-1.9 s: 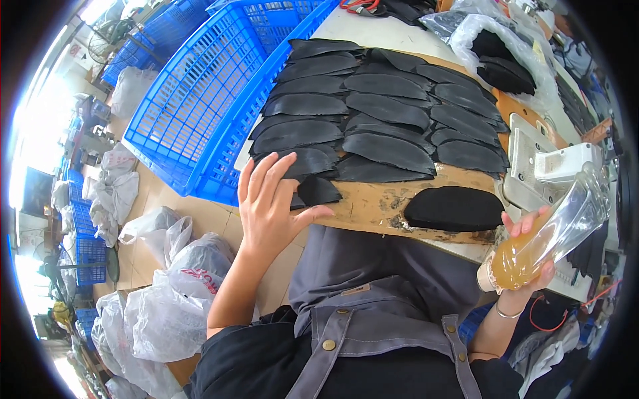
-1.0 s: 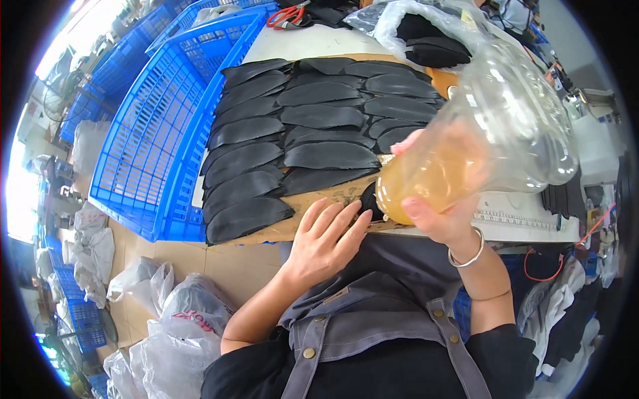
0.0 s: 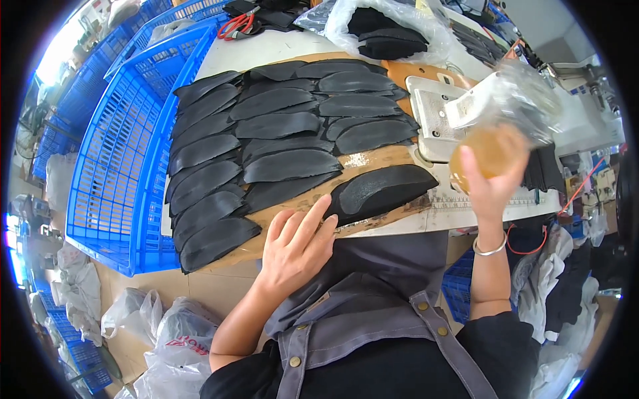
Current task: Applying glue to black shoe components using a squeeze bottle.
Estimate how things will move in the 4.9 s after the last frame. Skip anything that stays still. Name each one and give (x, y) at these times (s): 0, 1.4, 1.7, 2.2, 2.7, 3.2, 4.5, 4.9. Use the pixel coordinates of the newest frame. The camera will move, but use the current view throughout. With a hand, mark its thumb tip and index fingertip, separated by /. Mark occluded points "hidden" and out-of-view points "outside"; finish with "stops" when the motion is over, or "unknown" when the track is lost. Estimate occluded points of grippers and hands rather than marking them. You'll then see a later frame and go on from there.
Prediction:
clear squeeze bottle of amber glue: (499, 135) (493, 173) (495, 172) (479, 177) stops
curved black shoe piece: (382, 190) (382, 190) (382, 190) (387, 183) (194, 79) (271, 83) (284, 73) (288, 71)
left hand: (324, 236)/(332, 217) (416, 207)/(420, 165) (408, 210)/(416, 169) (405, 183)/(396, 162) (212, 67)/(210, 58) (288, 85)/(283, 79) stops
right hand: (463, 152)/(501, 125) (502, 175)/(482, 158) (504, 177)/(482, 155) (494, 205)/(454, 164) (495, 206)/(456, 164) (496, 201)/(455, 161) (490, 198)/(454, 160) (489, 198)/(453, 160)

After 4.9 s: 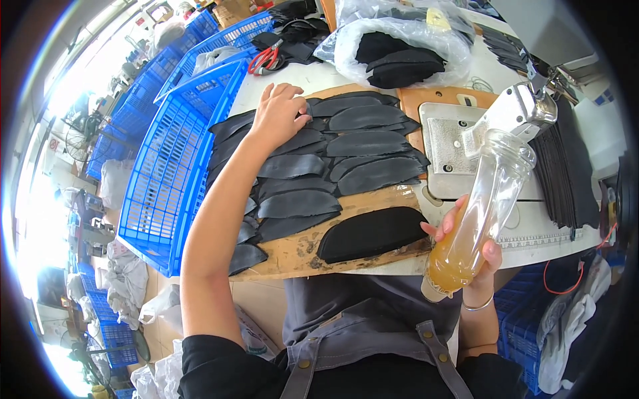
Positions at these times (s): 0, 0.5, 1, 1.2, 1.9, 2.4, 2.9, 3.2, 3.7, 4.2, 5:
clear squeeze bottle of amber glue: (479, 215) (480, 215) (488, 217) (480, 209) (356, 177) (464, 154) (333, 214) (488, 166) (512, 215) (510, 215) (477, 217)
curved black shoe piece: (305, 108) (305, 112) (289, 117) stops
curved black shoe piece: (372, 233) (372, 233) (372, 233) (372, 233) (372, 233) (372, 233) (372, 233) (372, 233) (372, 233) (372, 233) (306, 201)
left hand: (303, 117)/(299, 112) (288, 110)/(292, 103) (318, 245)/(324, 226) (320, 268)/(329, 250) (322, 268)/(327, 252) (322, 267)/(329, 249) (321, 269)/(328, 256) (320, 263)/(322, 253) (406, 246)/(411, 207) (409, 246)/(412, 216) (284, 187)/(282, 179)
right hand: (489, 246)/(457, 198) (490, 245)/(458, 197) (503, 250)/(471, 193) (464, 246)/(469, 171) (315, 253)/(316, 203) (420, 196)/(454, 150) (319, 266)/(335, 201) (432, 212)/(472, 168) (517, 228)/(503, 193) (516, 229)/(498, 194) (485, 254)/(454, 200)

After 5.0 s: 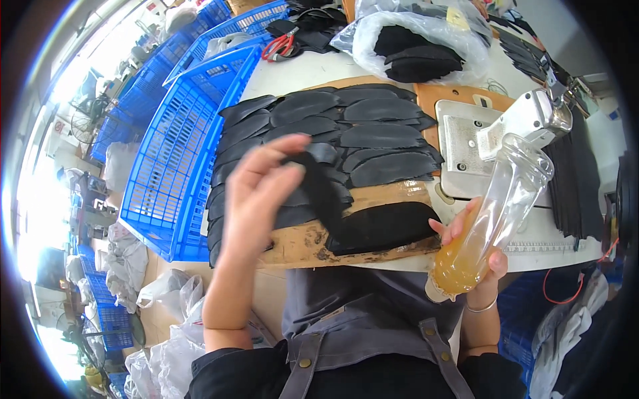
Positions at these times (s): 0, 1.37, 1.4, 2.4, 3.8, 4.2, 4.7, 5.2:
clear squeeze bottle of amber glue: (489, 217) (492, 218) (491, 219) (361, 165) (542, 219) (513, 219) (512, 223) (489, 217)
curved black shoe piece: (319, 190) (304, 129) stops
curved black shoe piece: (384, 226) (384, 226) (384, 226) (384, 226) (384, 226) (384, 226) (389, 213) (298, 190)
left hand: (298, 172)/(297, 164) (315, 141)/(305, 133) (316, 165)/(310, 156) (332, 256)/(336, 241) (349, 242)/(333, 242) (423, 236)/(428, 199) (412, 217)/(402, 200) (269, 167)/(267, 171)
right hand: (496, 256)/(467, 199) (496, 251)/(467, 199) (498, 252)/(469, 199) (323, 233)/(345, 170) (543, 224)/(539, 197) (519, 230)/(504, 198) (515, 252)/(489, 200) (497, 252)/(464, 200)

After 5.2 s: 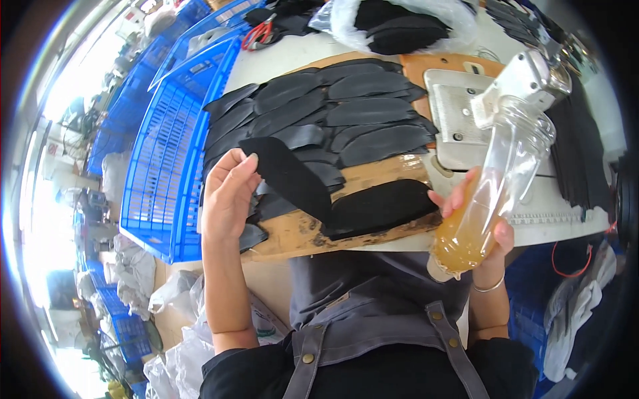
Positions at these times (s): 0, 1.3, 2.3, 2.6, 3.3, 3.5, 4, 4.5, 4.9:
clear squeeze bottle of amber glue: (491, 190) (490, 192) (501, 192) (455, 171) (353, 129) (453, 117) (337, 173) (556, 168) (522, 189)
curved black shoe piece: (288, 178) (220, 111) (289, 140) stops
left hand: (250, 158)/(248, 162) (224, 114)/(219, 120) (322, 236)/(323, 221) (322, 245)/(325, 232) (327, 247)/(328, 231) (325, 244)/(328, 230) (320, 242)/(324, 234) (330, 240)/(321, 232) (402, 225)/(404, 171)
right hand: (503, 228)/(463, 173) (504, 227)/(468, 173) (517, 228)/(481, 163) (378, 243)/(411, 143) (315, 215)/(334, 145) (388, 176)/(429, 120) (311, 252)/(320, 175) (512, 174)/(538, 148) (525, 199)/(508, 171)

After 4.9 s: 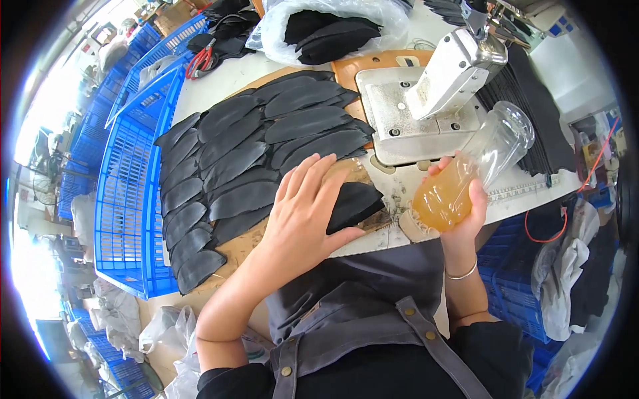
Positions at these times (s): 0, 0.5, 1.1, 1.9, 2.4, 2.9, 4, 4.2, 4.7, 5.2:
clear squeeze bottle of amber glue: (471, 170) (468, 175) (419, 179) (420, 170) (258, 203) (368, 119) (493, 151) (462, 166) (466, 165) (457, 176)
curved black shoe piece: (352, 202) (331, 198) (197, 167) (240, 184) stops
left hand: (351, 226)/(342, 175) (337, 207)/(325, 191) (206, 186)/(196, 189) (282, 256)/(280, 245) (282, 260)/(278, 252) (283, 255)/(282, 243) (294, 252)/(275, 237) (330, 238)/(313, 204) (337, 229)/(328, 196) (335, 222)/(318, 202)
right hand: (476, 179)/(454, 155) (478, 198)/(443, 156) (435, 222)/(391, 169) (407, 221)/(399, 132) (255, 265)/(241, 189) (322, 187)/(353, 128) (485, 154)/(486, 129) (478, 168)/(454, 148) (475, 176)/(450, 144) (461, 214)/(429, 156)

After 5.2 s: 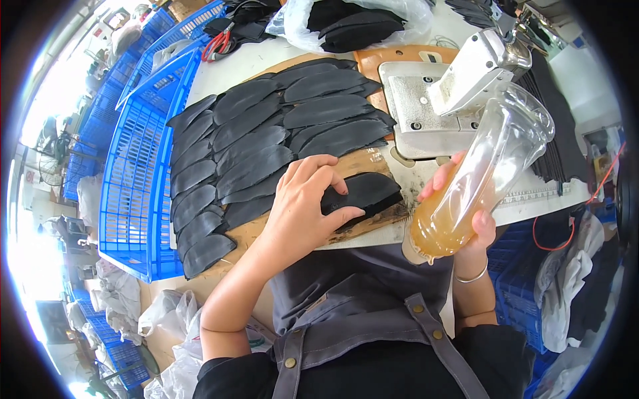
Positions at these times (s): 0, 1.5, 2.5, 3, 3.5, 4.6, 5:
clear squeeze bottle of amber glue: (479, 175) (441, 180) stops
curved black shoe piece: (359, 192) (286, 187) (306, 179) (311, 181) (250, 171) (198, 165) (257, 173)
left hand: (353, 212)/(337, 191) (268, 208)/(260, 207) (288, 205)/(282, 198) (289, 207)/(282, 206) (237, 184)/(233, 182) (183, 179)/(181, 184) (246, 191)/(241, 193)
right hand: (482, 213)/(452, 152) (459, 212)/(418, 163) stops

